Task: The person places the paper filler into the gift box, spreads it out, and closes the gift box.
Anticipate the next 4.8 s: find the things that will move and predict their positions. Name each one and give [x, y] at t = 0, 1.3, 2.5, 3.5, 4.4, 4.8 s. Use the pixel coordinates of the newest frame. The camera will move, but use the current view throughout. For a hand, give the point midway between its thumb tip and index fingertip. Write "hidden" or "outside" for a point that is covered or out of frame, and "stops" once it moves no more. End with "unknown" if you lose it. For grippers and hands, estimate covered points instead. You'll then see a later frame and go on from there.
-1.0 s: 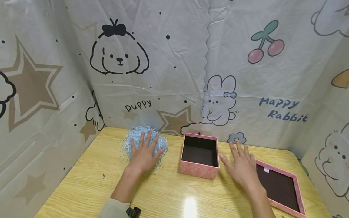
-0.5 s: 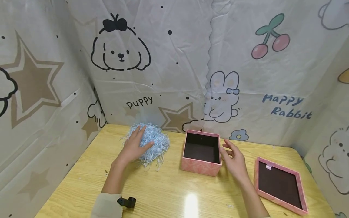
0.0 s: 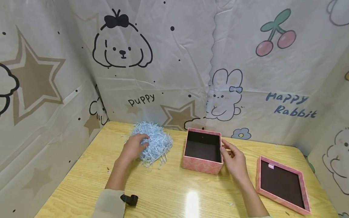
light blue shredded paper filler: [153, 142] [140, 138] [144, 124] [146, 94] [201, 104] [210, 121]
left hand: [150, 139] [132, 117] [138, 96] [143, 60] [207, 71] [218, 91]

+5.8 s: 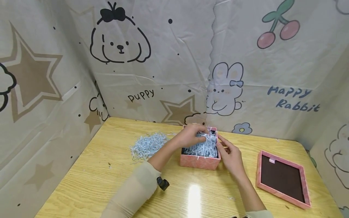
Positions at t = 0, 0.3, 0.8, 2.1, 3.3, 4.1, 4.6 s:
small clump of blue shredded paper: [148, 146] [148, 146] [148, 146] [148, 146] [154, 147] [165, 140] [187, 134]
left hand: [206, 137] [210, 144] [210, 148] [153, 133] [155, 141] [168, 132] [188, 126]

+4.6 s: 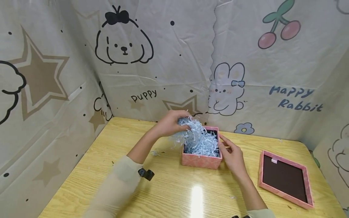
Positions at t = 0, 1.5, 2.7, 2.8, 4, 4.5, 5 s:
left hand: [190, 125] [208, 141] [161, 141] [159, 144] [168, 141] [194, 135] [200, 133]

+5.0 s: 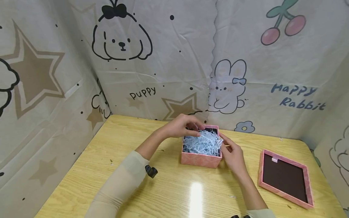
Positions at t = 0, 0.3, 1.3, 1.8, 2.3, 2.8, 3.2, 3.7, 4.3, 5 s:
left hand: [200, 131] [188, 125] [182, 133] [191, 121] [210, 123] [210, 140] [214, 144] [210, 149] [198, 131] [206, 133]

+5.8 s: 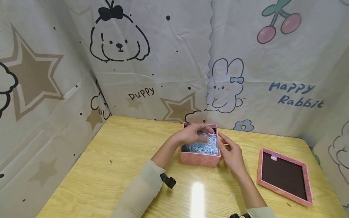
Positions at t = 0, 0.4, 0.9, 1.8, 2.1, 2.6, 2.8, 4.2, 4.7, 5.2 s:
pink gift box lid: [284, 176] [284, 176] [284, 176] [284, 176] [284, 176] [284, 176] [284, 176] [284, 176] [286, 176] [285, 166]
left hand: [209, 136] [198, 125] [206, 131] [203, 125] [213, 137] [209, 139] [210, 137] [251, 149] [258, 163] [260, 157]

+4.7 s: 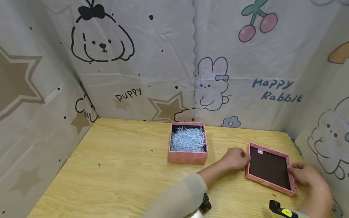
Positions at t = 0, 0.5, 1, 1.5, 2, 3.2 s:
pink gift box lid: [270, 168] [269, 159] [251, 139] [204, 129] [193, 131] hidden
left hand: [245, 158] [246, 152] [228, 134] [184, 128] [173, 131] unknown

